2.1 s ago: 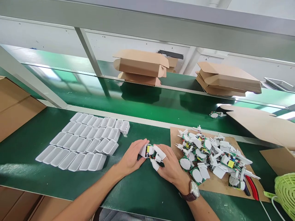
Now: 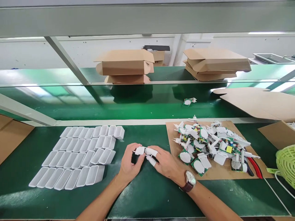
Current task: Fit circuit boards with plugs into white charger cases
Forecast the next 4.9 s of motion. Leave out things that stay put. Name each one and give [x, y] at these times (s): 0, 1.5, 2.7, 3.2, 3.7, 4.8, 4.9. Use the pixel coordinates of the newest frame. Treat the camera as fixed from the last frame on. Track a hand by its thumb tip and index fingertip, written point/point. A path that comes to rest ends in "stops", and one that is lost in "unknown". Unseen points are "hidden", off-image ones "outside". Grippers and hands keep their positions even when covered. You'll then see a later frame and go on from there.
white charger case: [142, 153] [165, 132] stops
circuit board with plug: [141, 150] [164, 126] stops
white charger case: [119, 132] [111, 131] [139, 149] [140, 148] [141, 147] [143, 151] [143, 151]
circuit board with plug: [189, 101] [189, 101] [144, 167] [151, 166] [158, 157] [146, 158] [147, 156]
left hand: [142, 153]/[141, 146] [122, 139]/[129, 136] [139, 156]/[140, 141] [143, 155]/[140, 136] [142, 154]/[140, 136] [141, 155]/[142, 139] [142, 155]/[143, 139]
right hand: [150, 156]/[145, 152] [170, 126]/[173, 127] [158, 160]/[154, 156] [158, 164]/[152, 155] [161, 161]/[155, 153] [157, 157]/[150, 151] [157, 157]/[149, 150]

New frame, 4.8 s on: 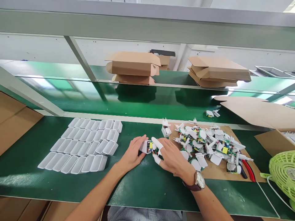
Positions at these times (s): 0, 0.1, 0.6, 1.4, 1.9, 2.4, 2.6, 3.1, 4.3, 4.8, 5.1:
white charger case: [144, 147] [144, 147] [145, 146] [149, 149] [144, 147] [145, 149] [146, 150] [145, 147] [153, 133] [157, 132] [157, 132]
circuit board with plug: [151, 147] [151, 146] [152, 146] [154, 149] [144, 143] [143, 145] [145, 146] [144, 143] [153, 128] [157, 126] [157, 126]
white charger case: [110, 148] [110, 148] [110, 148] [110, 148] [110, 148] [110, 148] [110, 148] [110, 148] [110, 148] [112, 139] [130, 148]
left hand: [142, 151]/[145, 135] [143, 151]/[146, 135] [143, 150]/[146, 136] [147, 154]/[149, 138] [141, 144]/[144, 135] [142, 149]/[140, 133] [142, 150]/[139, 133] [139, 143]/[142, 141] [154, 138]/[150, 125] [121, 146]/[118, 145] [128, 148]/[130, 150]
right hand: [158, 152]/[151, 146] [158, 152]/[151, 145] [159, 151]/[153, 148] [152, 153]/[153, 135] [150, 155]/[144, 147] [150, 151]/[144, 148] [152, 151]/[145, 148] [150, 152]/[146, 146] [165, 138]/[167, 126] [169, 138]/[172, 126] [172, 122]/[173, 112]

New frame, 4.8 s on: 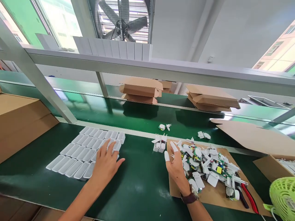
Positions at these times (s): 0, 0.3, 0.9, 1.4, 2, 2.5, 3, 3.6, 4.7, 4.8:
white charger case: [115, 148] [130, 160] [145, 166] [137, 161] [137, 162] [139, 162] [139, 162] [134, 158] [138, 165] [140, 167]
circuit board with plug: [164, 127] [164, 127] [143, 124] [148, 158] hidden hidden hidden hidden hidden hidden
circuit board with plug: [203, 135] [203, 135] [203, 135] [203, 135] [203, 135] [173, 127] [165, 124] [143, 169] [161, 151] [160, 152]
left hand: [123, 155]/[120, 155] [129, 158]/[130, 161] [145, 176]/[145, 166] [137, 160]/[138, 159] [141, 164]/[140, 158] [143, 166]/[142, 158] [140, 164]/[142, 158] [135, 162]/[135, 149] [142, 172]/[142, 150] [141, 176]/[145, 158]
right hand: [167, 152]/[171, 141] [171, 138]/[171, 128] [150, 127]/[148, 124] [162, 171]/[158, 160] [223, 159]/[212, 150] [179, 131]/[179, 128] [182, 131]/[177, 129] [149, 175]/[150, 165] [156, 160]/[158, 148] [156, 160]/[158, 149]

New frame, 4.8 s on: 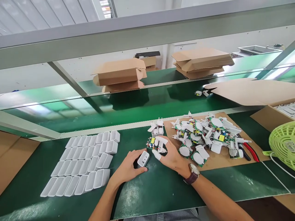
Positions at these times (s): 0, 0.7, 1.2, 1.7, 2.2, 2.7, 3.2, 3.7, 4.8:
circuit board with plug: [155, 144] [147, 155] [147, 155] [147, 155] [147, 157] [141, 152] [137, 151] [138, 152] [143, 150]
left hand: [146, 168]/[145, 149] [140, 156]/[141, 145] [141, 156]/[142, 146] [141, 156]/[142, 146] [142, 158]/[143, 147] [143, 158]/[141, 143] [136, 153]/[136, 140] [137, 153]/[133, 141] [151, 164]/[139, 148]
right hand: [156, 149]/[155, 138] [152, 160]/[146, 148] [152, 160]/[145, 148] [152, 160]/[145, 148] [151, 161]/[144, 150] [154, 152]/[148, 148] [147, 159]/[140, 155] [149, 157]/[142, 153] [148, 150]/[143, 151]

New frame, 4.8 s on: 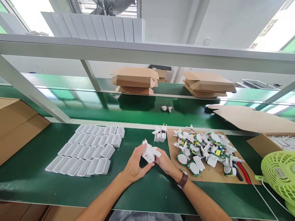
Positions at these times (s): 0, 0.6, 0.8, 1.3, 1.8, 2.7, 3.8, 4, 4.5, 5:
white charger case: [148, 155] [143, 143] [145, 136] [147, 134] [151, 135] stops
circuit board with plug: [147, 147] [148, 137] [149, 133] [145, 130] [150, 127] stops
white charger case: [117, 141] [117, 141] [117, 141] [117, 141] [117, 141] [117, 141] [137, 149] [143, 148] [143, 148] [147, 161]
circuit board with plug: [166, 109] [166, 109] [166, 109] [166, 109] [166, 109] [161, 112] [149, 167] [148, 166] [149, 159] [163, 142]
left hand: [151, 163]/[144, 145] [143, 147]/[137, 135] [145, 140]/[141, 129] [147, 137]/[144, 128] [147, 119]/[149, 109] [145, 100]/[141, 106] [134, 152]/[135, 154] [143, 155]/[143, 154] [144, 155]/[140, 138] [150, 173]/[151, 149]
right hand: [151, 149]/[145, 150] [159, 145]/[158, 137] [163, 142]/[166, 132] [160, 142]/[162, 133] [155, 152]/[150, 144] [149, 159]/[146, 151] [148, 170]/[147, 157] [156, 167]/[149, 156] [158, 162]/[150, 152] [161, 150]/[162, 139]

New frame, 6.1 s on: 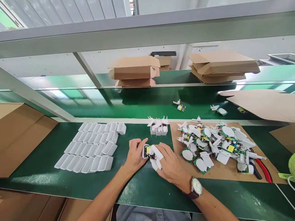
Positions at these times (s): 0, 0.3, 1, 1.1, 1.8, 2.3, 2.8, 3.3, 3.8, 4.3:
white charger case: [145, 152] [146, 152] [149, 154] [149, 151] [148, 151] [147, 151] [147, 151] [148, 129] stops
circuit board with plug: [151, 152] [151, 152] [152, 156] [145, 152] [145, 148] [143, 148] [149, 142] [146, 122] stops
circuit board with plug: [219, 110] [219, 110] [219, 110] [219, 110] [219, 110] [219, 110] [219, 110] [219, 110] [167, 112] hidden
circuit board with plug: [242, 110] [242, 110] [242, 110] [242, 110] [242, 110] [242, 110] [242, 110] [242, 110] [242, 110] [180, 107]
left hand: [146, 148]/[147, 138] [147, 148]/[148, 139] [151, 153]/[152, 142] [153, 156]/[150, 139] [148, 152]/[142, 135] [146, 152]/[142, 138] [148, 154]/[142, 141] [147, 133]/[141, 122] [147, 136]/[144, 125] [146, 136]/[145, 125]
right hand: [158, 160]/[150, 150] [157, 160]/[151, 151] [153, 160]/[150, 150] [157, 155]/[151, 147] [154, 155]/[149, 154] [152, 156]/[147, 153] [154, 149]/[148, 145] [166, 131]/[164, 119] [173, 112]/[175, 109] [190, 112]/[193, 108]

